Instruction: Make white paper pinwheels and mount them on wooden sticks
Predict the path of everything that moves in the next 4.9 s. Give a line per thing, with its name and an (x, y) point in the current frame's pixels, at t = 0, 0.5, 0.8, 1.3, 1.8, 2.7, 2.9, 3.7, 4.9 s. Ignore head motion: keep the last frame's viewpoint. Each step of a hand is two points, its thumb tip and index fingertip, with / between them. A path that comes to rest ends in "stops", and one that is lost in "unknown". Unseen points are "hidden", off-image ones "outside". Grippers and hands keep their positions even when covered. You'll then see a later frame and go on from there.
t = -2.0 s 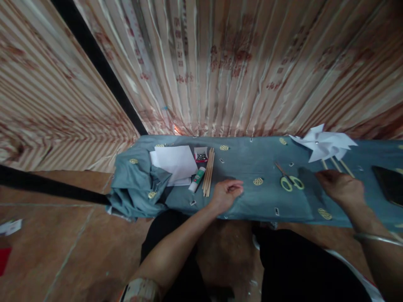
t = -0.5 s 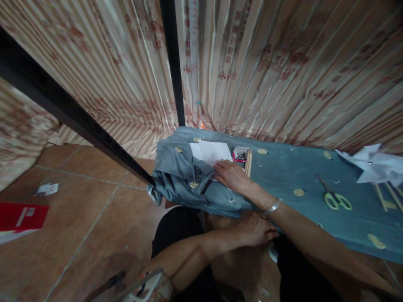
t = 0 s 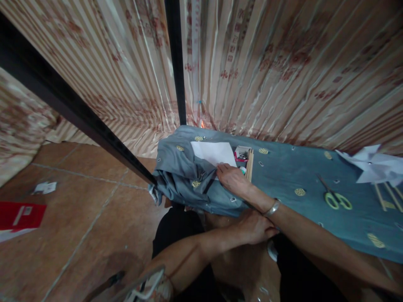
white square paper sheet: (218, 154) (218, 153) (217, 155) (261, 155) (313, 171) (296, 196) (297, 197) (283, 189) (277, 188)
left hand: (280, 234)/(274, 231) (280, 233)/(273, 232) (279, 232)/(273, 232) (280, 229)/(276, 229) (280, 210)/(283, 202) (276, 205)/(280, 205) (275, 210)/(278, 209) (283, 221)/(293, 204) (278, 227)/(283, 204)
right hand: (221, 175)/(217, 173) (220, 169)/(219, 171) (224, 163)/(223, 165) (279, 158)/(279, 159) (322, 186)/(314, 180) (317, 219)/(310, 207) (322, 218)/(316, 215) (285, 183)/(281, 182) (280, 182)/(277, 179)

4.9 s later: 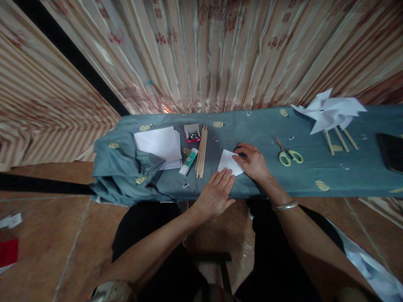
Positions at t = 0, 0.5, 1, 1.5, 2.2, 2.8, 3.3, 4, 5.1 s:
left hand: (234, 201)/(236, 178) (234, 201)/(236, 178) (233, 200)/(234, 178) (229, 198)/(233, 176) (228, 197)/(233, 177) (222, 197)/(229, 180) (215, 202)/(222, 183) (207, 207)/(213, 188) (207, 208)/(214, 188)
right hand: (234, 156)/(232, 154) (234, 156)/(233, 154) (233, 160)/(236, 149) (236, 173)/(241, 156) (262, 160)/(269, 146) (249, 168)/(255, 153) (254, 164)/(258, 152) (260, 161)/(261, 151) (242, 161)/(235, 155)

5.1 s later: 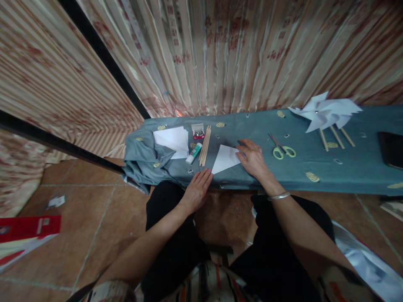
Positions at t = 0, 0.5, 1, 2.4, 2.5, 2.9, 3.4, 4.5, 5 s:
white square paper sheet: (227, 159) (228, 156) (240, 160) (235, 157) (235, 158) (241, 163) (242, 164) (246, 165) (245, 163)
left hand: (208, 191)/(213, 175) (211, 189)/(213, 170) (220, 172)/(231, 156) (223, 160)/(225, 151) (221, 163)/(226, 152) (227, 168)/(239, 165) (231, 171)/(232, 173) (235, 170)/(240, 159) (243, 185)/(248, 170)
right hand: (238, 153)/(234, 149) (248, 154)/(244, 152) (252, 156)/(250, 155) (243, 172)/(235, 167) (245, 171)/(237, 168) (247, 176)/(239, 172) (253, 175)/(250, 175) (257, 169)/(257, 166) (258, 167)/(258, 164)

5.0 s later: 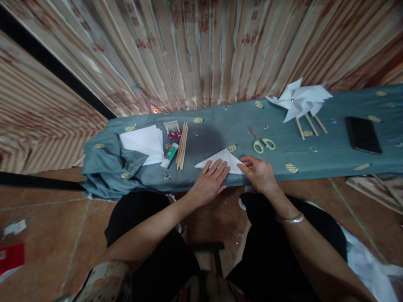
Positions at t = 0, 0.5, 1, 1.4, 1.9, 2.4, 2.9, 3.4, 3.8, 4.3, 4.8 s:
left hand: (225, 186)/(229, 169) (226, 187)/(229, 169) (226, 188)/(228, 170) (226, 189)/(228, 170) (225, 190)/(228, 171) (224, 189)/(228, 170) (224, 189)/(228, 172) (224, 189)/(228, 171) (222, 188)/(227, 170) (207, 189)/(213, 171) (206, 189)/(210, 171)
right hand: (238, 165)/(239, 161) (238, 165)/(239, 161) (238, 165)/(241, 159) (238, 165)/(241, 160) (237, 164)/(240, 160) (245, 161)/(247, 159) (229, 178)/(225, 173) (233, 183)/(227, 173) (233, 183)/(227, 173) (234, 184)/(228, 173) (258, 187)/(252, 174)

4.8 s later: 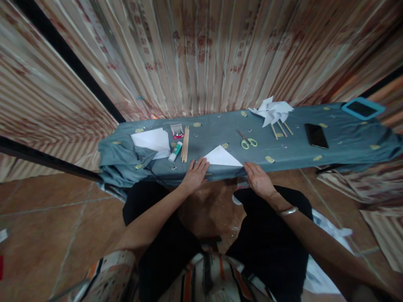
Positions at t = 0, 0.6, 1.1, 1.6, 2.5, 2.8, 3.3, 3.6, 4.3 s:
white square paper sheet: (221, 157) (220, 155) (220, 155) (220, 156) (219, 157) (219, 156) (218, 157) (219, 148) (212, 140)
left hand: (206, 179)/(208, 164) (207, 179)/(209, 163) (207, 179)/(210, 164) (206, 179)/(209, 163) (196, 181)/(202, 166) (197, 182)/(201, 167) (197, 181)/(201, 167) (201, 176)/(200, 159) (204, 147)/(205, 152)
right hand: (247, 175)/(242, 165) (238, 156)/(241, 149) (215, 170)/(210, 163) (239, 172)/(233, 164) (234, 172)/(230, 164) (242, 168)/(241, 159) (226, 155)/(225, 147) (229, 148)/(228, 144) (226, 142)/(224, 143)

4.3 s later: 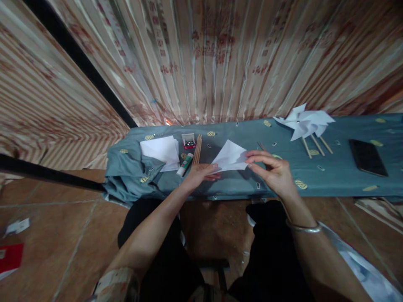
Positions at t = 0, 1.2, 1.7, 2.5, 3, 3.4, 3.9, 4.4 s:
white square paper sheet: (230, 158) (240, 162) (230, 155) (208, 144) (209, 149) (211, 150) stops
green-handled scissors: (265, 151) (265, 151) (269, 155) (246, 171) (235, 179) stops
left hand: (219, 166)/(219, 170) (227, 164)/(226, 158) (217, 160)/(215, 161) (197, 151)/(195, 149) (199, 153)/(197, 152) (201, 154)/(199, 153) stops
right hand: (248, 164)/(246, 165) (241, 167)/(242, 164) (270, 158)/(272, 154) (248, 176)/(242, 173) (235, 185)/(226, 181) stops

